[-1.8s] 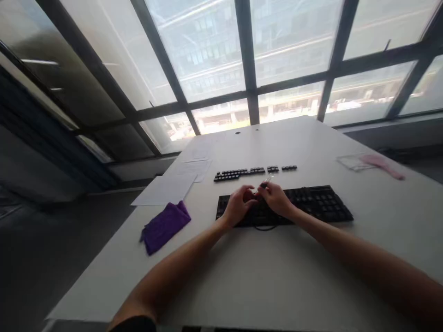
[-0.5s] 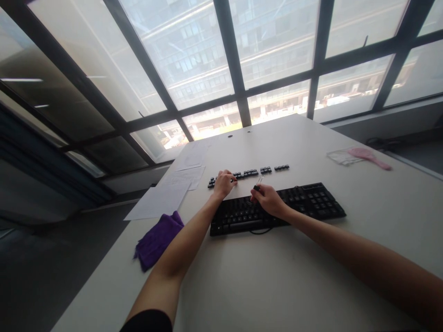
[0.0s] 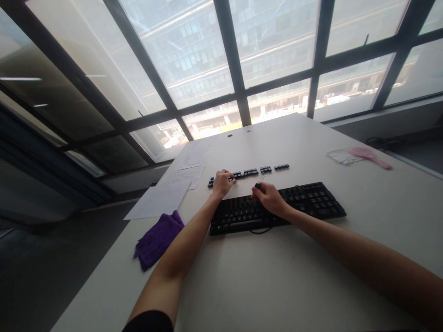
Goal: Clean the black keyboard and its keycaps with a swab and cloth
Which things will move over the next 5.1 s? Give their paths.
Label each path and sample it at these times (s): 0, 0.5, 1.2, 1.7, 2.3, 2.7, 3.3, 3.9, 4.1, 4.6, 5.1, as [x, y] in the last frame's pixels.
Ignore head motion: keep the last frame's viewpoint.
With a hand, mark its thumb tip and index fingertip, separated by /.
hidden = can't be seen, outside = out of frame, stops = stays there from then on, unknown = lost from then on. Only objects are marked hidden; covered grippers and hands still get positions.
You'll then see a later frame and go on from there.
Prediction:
black keycap: hidden hidden hidden [256, 198] [251, 195] [253, 194] [254, 196] [230, 190] [233, 190] [237, 180] [237, 179]
left hand: [235, 180]/[234, 178] [254, 198]/[255, 202] [250, 205]/[255, 206] [257, 204]/[258, 202] [253, 201]/[252, 197] [253, 199]/[257, 196] [254, 202]/[258, 197] [232, 192]/[232, 190] [233, 192]/[235, 190] [238, 182]/[240, 181] [237, 181]/[238, 179]
right hand: [252, 188]/[254, 195] [253, 192]/[257, 198] [254, 198]/[255, 203] [256, 191]/[259, 197] stops

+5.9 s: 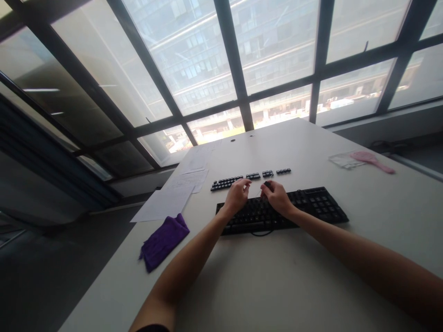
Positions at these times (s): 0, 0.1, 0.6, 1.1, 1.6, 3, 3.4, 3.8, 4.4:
wire keycap puller with black handle: [267, 184] [268, 183] [259, 193] [262, 193] [266, 188] stops
black keycap: hidden hidden hidden hidden [260, 200] [245, 186] [243, 182] stops
left hand: [248, 186]/[252, 184] [250, 192]/[256, 188] [254, 203]/[259, 204] [264, 210]/[263, 207] [261, 206]/[262, 201] [245, 188]/[247, 186] [244, 184]/[245, 182] [243, 184]/[245, 182] [258, 200]/[265, 200]
right hand: [261, 185]/[263, 190] [262, 184]/[264, 190] [258, 199]/[261, 203] [260, 198]/[262, 203] [260, 192]/[263, 197] [260, 188]/[262, 194] [260, 189]/[262, 195] [260, 189]/[262, 195] [262, 191]/[267, 197]

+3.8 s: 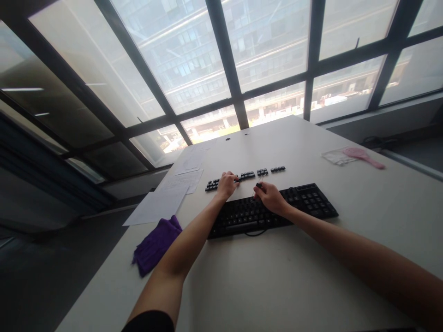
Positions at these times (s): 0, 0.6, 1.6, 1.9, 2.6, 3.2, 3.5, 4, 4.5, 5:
wire keycap puller with black handle: [259, 184] [260, 185] [265, 192] [269, 188] [266, 187] [268, 187] [267, 187] [269, 186] [266, 188] [265, 191]
black keycap: hidden hidden hidden [261, 200] [260, 198] [243, 188] [242, 181] stops
left hand: [239, 183]/[240, 181] [253, 199]/[259, 199] [264, 209]/[263, 204] [263, 207]/[262, 202] [261, 206]/[266, 200] [243, 189]/[245, 187] [243, 183]/[244, 181] [242, 182]/[242, 178] [260, 203]/[266, 202] [267, 209]/[268, 204]
right hand: [254, 188]/[256, 194] [257, 190]/[261, 196] [262, 196]/[265, 201] [264, 192]/[267, 198] [262, 192]/[264, 196] [262, 190]/[264, 196] [262, 191]/[263, 197] [263, 189]/[265, 195] [263, 194]/[267, 198] [264, 196]/[266, 201]

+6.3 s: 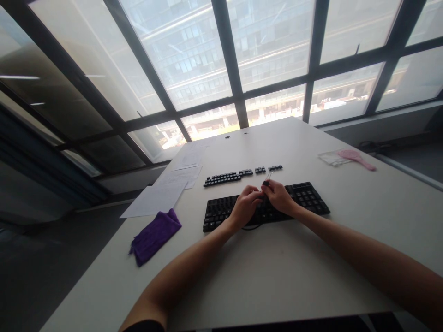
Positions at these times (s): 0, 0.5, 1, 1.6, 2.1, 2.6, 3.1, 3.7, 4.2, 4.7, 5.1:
black keycap: [261, 193] [242, 186] [244, 182] [243, 184] [244, 183] [243, 177] stops
left hand: [262, 199]/[265, 196] [243, 186]/[244, 185] [245, 180]/[246, 180] [242, 184]/[245, 182] [245, 182]/[247, 183] [243, 178]/[245, 178] [242, 175]/[243, 174] [258, 199]/[264, 197] [272, 203]/[270, 199] [269, 199]/[268, 191] [269, 200]/[273, 195]
right hand: [261, 186]/[264, 191] [261, 185]/[263, 192] [260, 186]/[262, 194] [260, 186]/[262, 194] [260, 187]/[262, 194] [260, 187]/[262, 194] [266, 177]/[267, 185] [262, 191]/[266, 196] [267, 192]/[269, 197] [269, 186]/[270, 191] [270, 185]/[272, 190]

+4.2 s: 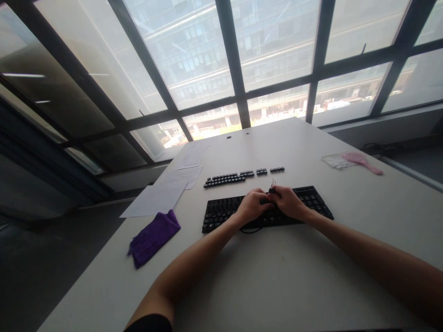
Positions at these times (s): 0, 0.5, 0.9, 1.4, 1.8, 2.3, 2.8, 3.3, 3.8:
black keycap: hidden [270, 198] [270, 196] [269, 196] [254, 190] [240, 191] [242, 192] [249, 182] [248, 177]
left hand: [273, 208]/[271, 203] [270, 204]/[269, 195] [270, 204]/[274, 200] [268, 202]/[269, 196] [255, 193]/[257, 187] [241, 193]/[242, 190] [241, 193]/[244, 195] [249, 182]/[249, 182] [248, 180]/[249, 178]

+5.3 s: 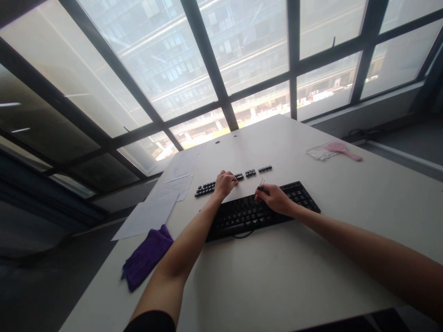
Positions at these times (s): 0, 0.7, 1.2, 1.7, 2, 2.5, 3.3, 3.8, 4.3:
wire keycap puller with black handle: [260, 187] [261, 187] [265, 181] [262, 185] [262, 185] [260, 195] [266, 193] [267, 185] [273, 182]
left hand: [237, 182]/[238, 183] [237, 182]/[237, 182] [236, 183]/[239, 181] [255, 200]/[261, 198] [255, 201]/[263, 199] [256, 203]/[262, 203] [260, 205]/[265, 202] [266, 205]/[265, 202] [266, 204]/[265, 202]
right hand: [257, 192]/[258, 199] [256, 192]/[257, 199] [261, 184]/[262, 191] [261, 191]/[265, 196] [261, 189]/[264, 194] [260, 202]/[260, 203] [265, 197]/[263, 201] [263, 190]/[265, 197] [268, 185]/[271, 195]

